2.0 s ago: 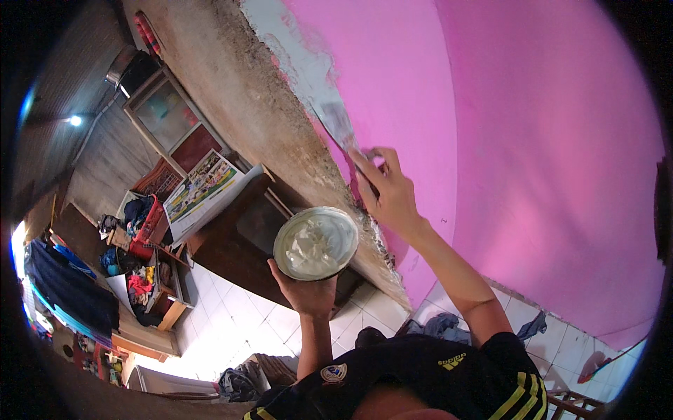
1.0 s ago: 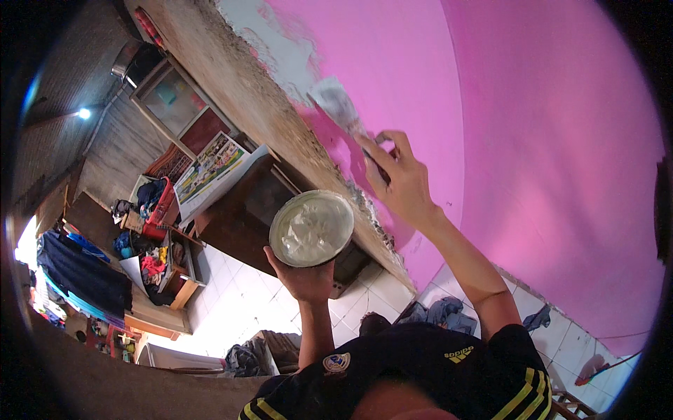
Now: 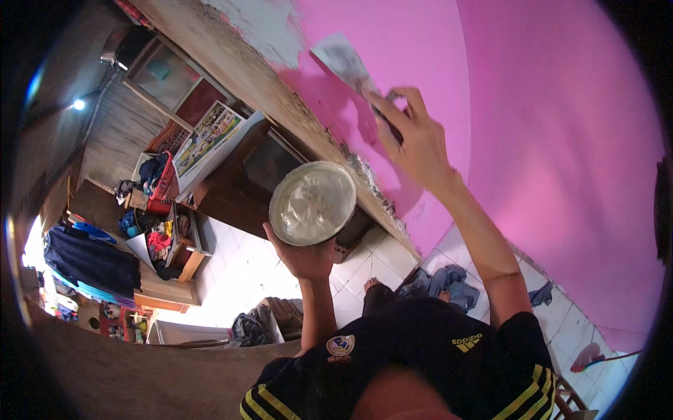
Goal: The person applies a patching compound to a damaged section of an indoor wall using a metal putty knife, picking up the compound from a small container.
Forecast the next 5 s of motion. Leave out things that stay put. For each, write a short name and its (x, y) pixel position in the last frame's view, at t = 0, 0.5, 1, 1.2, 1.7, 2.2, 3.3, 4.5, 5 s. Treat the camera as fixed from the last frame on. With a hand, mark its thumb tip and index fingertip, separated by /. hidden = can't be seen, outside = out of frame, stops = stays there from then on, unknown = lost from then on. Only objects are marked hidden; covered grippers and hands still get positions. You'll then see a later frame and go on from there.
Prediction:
small round container of patching compound: (312, 204) (312, 204) (388, 248) (396, 253) (392, 273) (395, 270) (385, 283) (402, 271) (386, 266)
metal putty knife with black handle: (363, 85) (383, 132) (458, 243) (459, 239) (442, 243) (440, 282) (446, 276) (452, 280) (430, 276)
left hand: (265, 227)/(285, 196) (292, 226)/(283, 200) (341, 231)/(378, 225) (351, 227)/(388, 227) (342, 241)/(384, 243) (350, 267)/(380, 254) (351, 295)/(363, 274) (366, 279)/(386, 263) (354, 277)/(375, 260)
right hand: (379, 122)/(367, 97) (401, 169)/(395, 141) (478, 252)/(465, 238) (478, 248)/(466, 233) (461, 252)/(446, 236) (457, 289)/(444, 276) (464, 282)/(449, 271) (468, 282)/(454, 273) (447, 283)/(435, 276)

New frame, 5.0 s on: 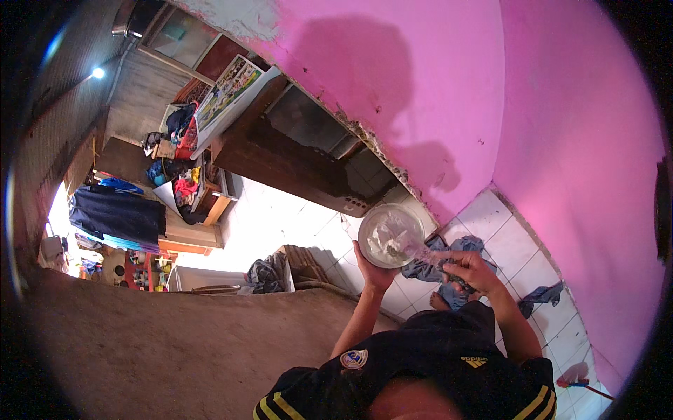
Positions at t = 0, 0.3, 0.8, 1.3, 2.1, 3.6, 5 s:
small round container of patching compound: (391, 235) (395, 229) (385, 217) (387, 219) (370, 205) (359, 195) hidden
metal putty knife with black handle: (431, 256) (441, 247) (443, 232) (426, 248) (390, 230) (396, 213) (344, 120)
left hand: (356, 242)/(382, 227) (359, 238)/(381, 220) (344, 233)/(369, 207) (349, 236)/(373, 211) (335, 212)/(366, 195) (322, 197)/(346, 182) unknown
right hand: (447, 268)/(437, 257) (452, 260)/(444, 242) (459, 248)/(448, 225) (442, 261)/(430, 242) (403, 253)/(399, 231) (410, 237)/(407, 214) (357, 155)/(352, 133)

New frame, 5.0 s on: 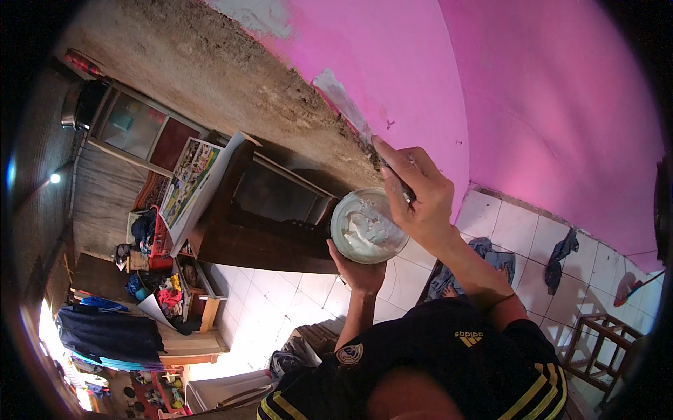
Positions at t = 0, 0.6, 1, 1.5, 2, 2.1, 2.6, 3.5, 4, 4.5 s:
metal putty knife with black handle: (364, 132) (370, 151) (394, 117) (421, 85) (403, 85) (405, 81) (359, 113) (452, 109) (413, 113) (397, 121)
right hand: (388, 170)/(381, 141) (398, 193)/(386, 161) (427, 149)/(413, 115) (449, 80)/(426, 68) (423, 82)/(415, 77) (432, 78)/(427, 79) (377, 127)/(364, 99) (482, 113)/(457, 89) (434, 128)/(420, 107) (420, 134)/(404, 122)

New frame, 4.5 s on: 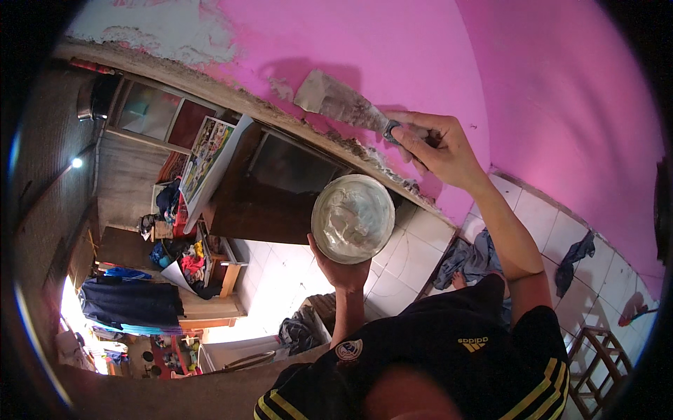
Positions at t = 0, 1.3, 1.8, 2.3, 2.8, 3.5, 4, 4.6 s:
metal putty knife with black handle: (373, 120) (388, 109) (371, 119) (362, 115) (367, 111) (387, 85) (347, 93) (319, 103)
right hand: (397, 134)/(383, 119) (403, 132)/(399, 104) (388, 142)/(382, 118) (376, 139)/(371, 114) (380, 133)/(376, 108) (422, 109)/(409, 75) (369, 115)/(367, 78) (346, 129)/(343, 88)

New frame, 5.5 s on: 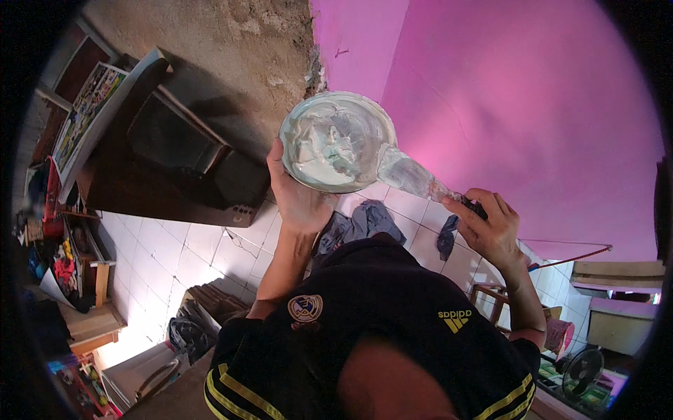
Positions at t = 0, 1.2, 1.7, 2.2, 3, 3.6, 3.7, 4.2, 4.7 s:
small round container of patching compound: (338, 142) (364, 172) (337, 157) (274, 141) (270, 143) (274, 141) (275, 141) (272, 144) hidden
metal putty knife with black handle: (433, 189) (446, 186) (430, 159) (381, 68) (363, 68) (351, 59) (349, 60) (428, 68) (453, 25)
left hand: (274, 143)/(320, 121) (324, 165)/(354, 152) (268, 168)/(315, 137) (214, 126)/(249, 116) (224, 104)/(261, 107) (232, 99)/(274, 105) (234, 98)/(276, 106) (232, 101)/(270, 108) unknown
right hand: (466, 217)/(447, 201) (474, 187)/(458, 177) (448, 177)/(437, 153) (385, 113)/(396, 78) (360, 130)/(382, 88) (338, 138)/(367, 85) (346, 144)/(363, 88) (451, 116)/(442, 83) (493, 68)/(473, 35)

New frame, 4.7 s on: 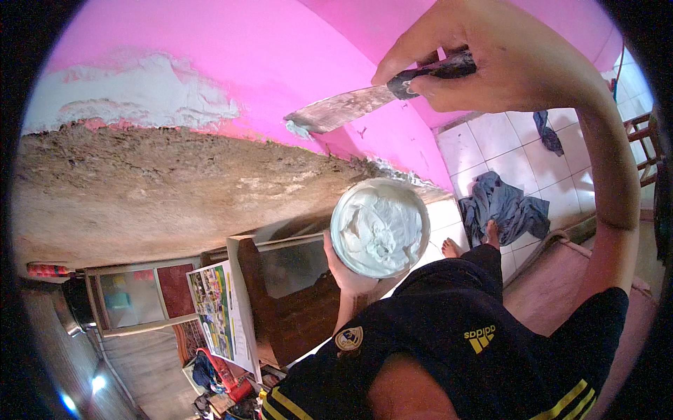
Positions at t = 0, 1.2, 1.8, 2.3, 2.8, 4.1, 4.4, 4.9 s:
small round container of patching compound: hidden (383, 228) (381, 226) (384, 227) (381, 237) (362, 251) stops
metal putty knife with black handle: (384, 93) (370, 91) (369, 141) (370, 152) (468, 102) (378, 81) (383, 84) (380, 87)
right hand: (442, 91)/(400, 75) (418, 84)/(373, 79) (456, 159)/(407, 133) (432, 183)/(401, 153) (508, 120)/(484, 90) (420, 71)/(391, 65) (428, 79)/(391, 68) (423, 79)/(386, 68)

